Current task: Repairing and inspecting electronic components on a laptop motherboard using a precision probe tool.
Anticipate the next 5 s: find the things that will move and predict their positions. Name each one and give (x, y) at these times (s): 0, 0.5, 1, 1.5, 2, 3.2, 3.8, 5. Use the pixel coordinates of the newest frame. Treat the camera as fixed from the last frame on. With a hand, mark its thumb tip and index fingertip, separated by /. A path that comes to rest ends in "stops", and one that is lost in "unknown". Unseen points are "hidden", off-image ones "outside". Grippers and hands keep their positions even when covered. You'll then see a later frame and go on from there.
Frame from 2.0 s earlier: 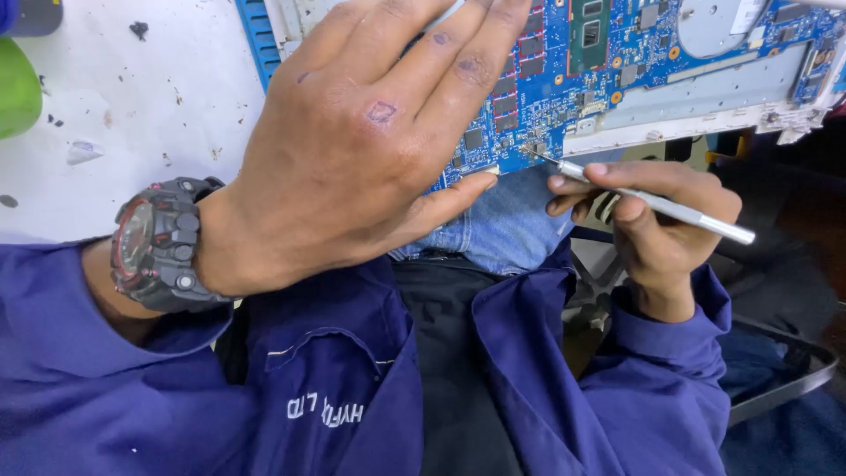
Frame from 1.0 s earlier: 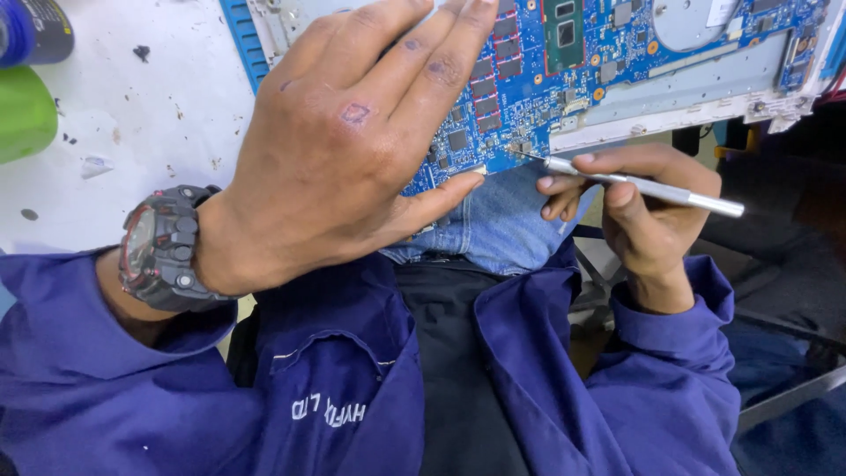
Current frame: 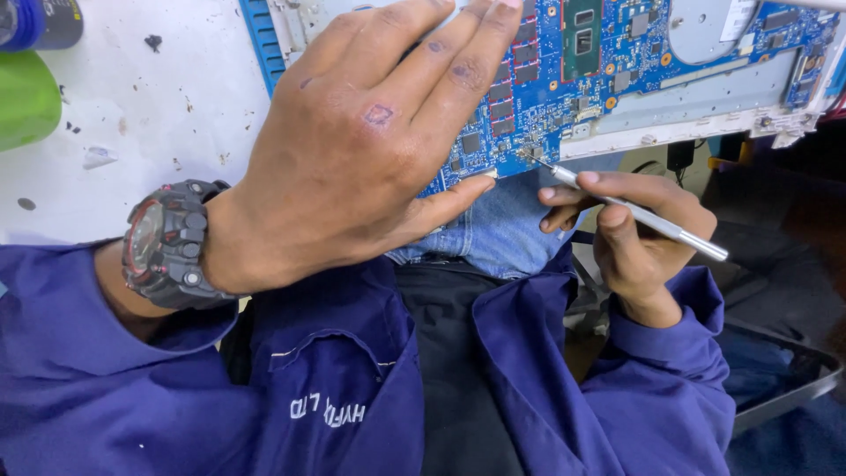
silver precision knife: (632, 210) (633, 201) (651, 207) (591, 251) (625, 223) (617, 233) (677, 210) (701, 148)
right hand: (607, 214)/(582, 176) (617, 204)/(587, 168) (636, 217)/(599, 176) (568, 245)/(565, 206) (604, 220)/(586, 185) (592, 226)/(574, 191) (657, 219)/(632, 175) (624, 153)/(619, 143)

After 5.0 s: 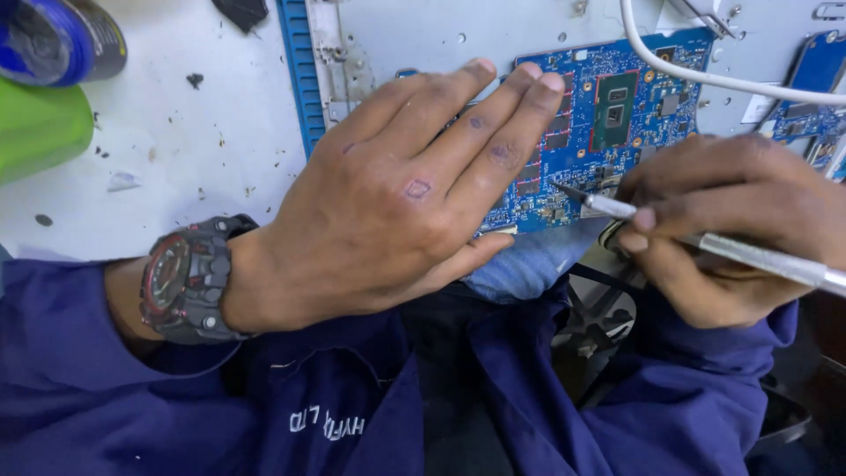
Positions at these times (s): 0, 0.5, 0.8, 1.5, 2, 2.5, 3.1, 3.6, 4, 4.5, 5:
silver precision knife: (714, 245) (691, 170) (666, 117) (659, 122) (657, 123) (659, 123) (656, 126) (660, 124) (654, 127) (655, 119) (659, 117)
left hand: (511, 242)/(549, 87) (508, 230)/(538, 76) (507, 213)/(538, 76) (486, 164)/(536, 74) (483, 155)/(532, 68) (485, 151)/(537, 73) (481, 139)/(531, 64) (477, 133)/(528, 67) (487, 134)/(542, 70) (483, 139)/(541, 72) (505, 236)/(544, 71)
right hand: (639, 236)/(635, 225) (635, 206)/(725, 63) (628, 148)/(617, 148) (610, 132)/(605, 147) (615, 131)/(612, 148) (615, 132)/(612, 145) (603, 149)/(609, 157) (619, 137)/(620, 144) (601, 145)/(602, 156) (614, 144)/(611, 144) (614, 142)/(608, 150)

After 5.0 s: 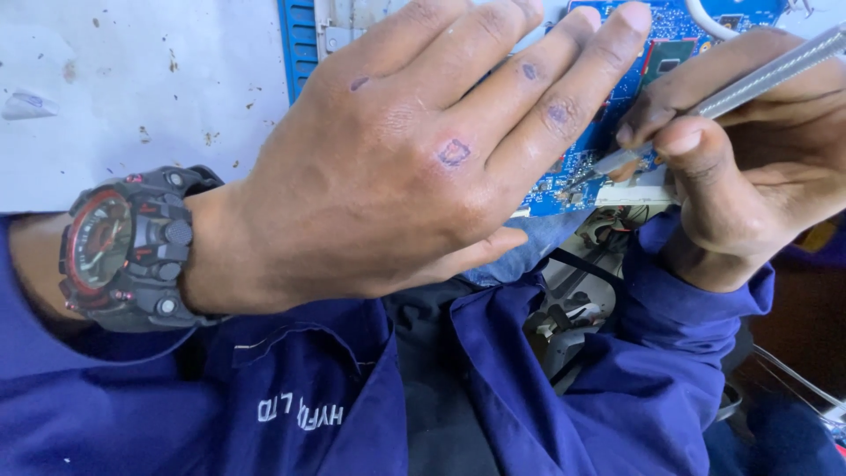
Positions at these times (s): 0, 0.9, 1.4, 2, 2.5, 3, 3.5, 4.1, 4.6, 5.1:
silver precision knife: (723, 102) (725, 103) (727, 109) (728, 108) (727, 110) (737, 116) (744, 112) (761, 105) (840, 208) (697, 299)
left hand: (519, 220)/(626, 24) (521, 188)/(629, 20) (522, 172)/(633, 18) (525, 148)/(631, 18) (522, 128)/(631, 20) (522, 131)/(635, 19) (544, 114)/(640, 18) (536, 139)/(642, 15) (537, 214)/(647, 30) (531, 222)/(650, 24)
right hand: (672, 126)/(648, 134) (692, 125)/(655, 127) (690, 135)/(646, 134) (674, 131)/(651, 134) (668, 122)/(648, 125) (686, 123)/(665, 127) (688, 131)/(667, 130) (703, 135)/(672, 147) (721, 220)/outside (642, 275)/(691, 290)

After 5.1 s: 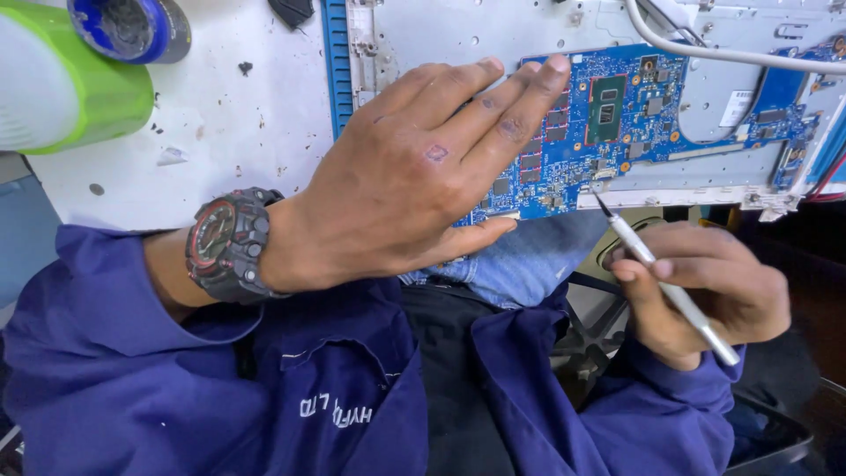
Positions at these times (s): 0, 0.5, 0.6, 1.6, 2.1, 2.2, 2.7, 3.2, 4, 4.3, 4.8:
silver precision knife: (665, 279) (610, 272) (607, 265) (552, 212) (546, 210) (544, 211) (550, 204) (549, 208) (554, 209) (551, 207) (548, 203)
left hand: (518, 224)/(559, 74) (526, 224)/(564, 91) (527, 222)/(562, 89) (404, 195)/(537, 124) (492, 166)/(546, 125) (479, 169)/(543, 126) (416, 213)/(545, 121) (425, 215)/(556, 122) (439, 183)/(545, 120) (431, 178)/(541, 118) (444, 181)/(545, 128)
right hand: (618, 264)/(658, 271) (554, 318)/(590, 248) (542, 353)/(598, 254) (579, 262)/(560, 208) (569, 265)/(555, 209) (564, 260)/(554, 208) (580, 250)/(559, 201) (562, 253)/(558, 205) (574, 244)/(561, 205) (574, 239)/(558, 208) (564, 240)/(550, 207)

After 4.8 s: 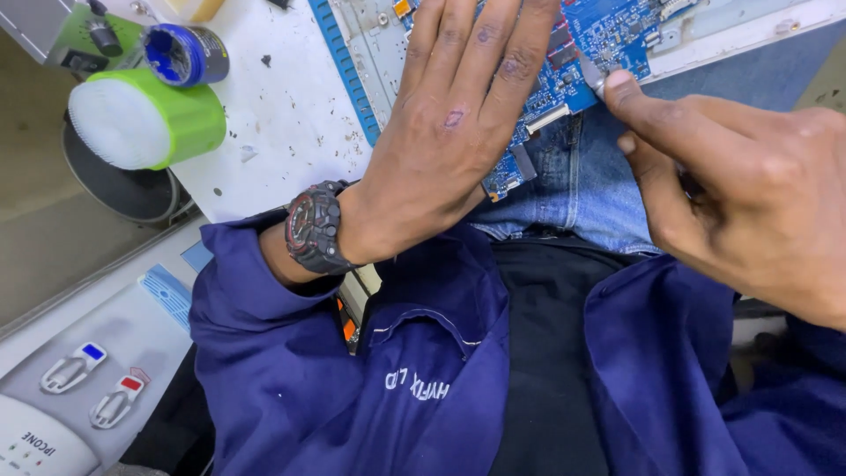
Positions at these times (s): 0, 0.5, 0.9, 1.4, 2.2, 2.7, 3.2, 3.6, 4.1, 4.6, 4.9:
silver precision knife: (601, 87) (625, 114) (603, 96) (617, 117) (609, 114) (656, 128) (608, 100) (714, 114) outside outside outside
left hand: (467, 104)/outside (453, 121)/outside (477, 77)/outside (479, 75)/outside (489, 74)/outside (455, 106)/outside (461, 128)/outside (464, 95)/outside (511, 21)/outside (524, 15)/outside (540, 20)/outside
right hand: (638, 127)/(605, 90) (643, 126)/(623, 94) (640, 127)/(608, 91) (633, 144)/(622, 101) (637, 142)/(619, 108) (642, 139)/(622, 93) (645, 129)/(616, 105) (722, 128)/(717, 68) outside/(654, 3) outside outside/(654, 1)

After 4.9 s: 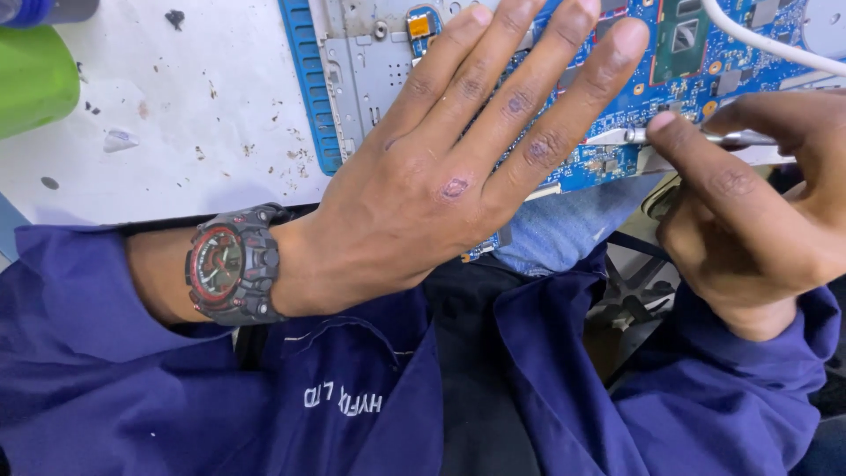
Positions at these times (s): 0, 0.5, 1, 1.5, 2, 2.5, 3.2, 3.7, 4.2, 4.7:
silver precision knife: (730, 138) (715, 158) (707, 164) (713, 167) (710, 176) (699, 184) (714, 174) (768, 174) (749, 183) (761, 185)
left hand: (569, 108)/(624, 47) (555, 106)/(616, 42) (573, 100)/(616, 41) (556, 86)/(607, 33) (580, 111)/(607, 33) (566, 101)/(620, 43) (572, 109)/(602, 26) (459, 267)/(615, 88) (696, 146)/(673, 170) (660, 126)/(652, 154)
right hand: (728, 134)/(658, 115) (699, 178)/(651, 121) (715, 165)/(659, 134) (719, 174)/(659, 130) (710, 177)/(655, 140) (703, 178)/(642, 147) (713, 159)/(646, 137) (703, 144)/(695, 122) (727, 156)/(711, 142) (730, 151)/(732, 135)

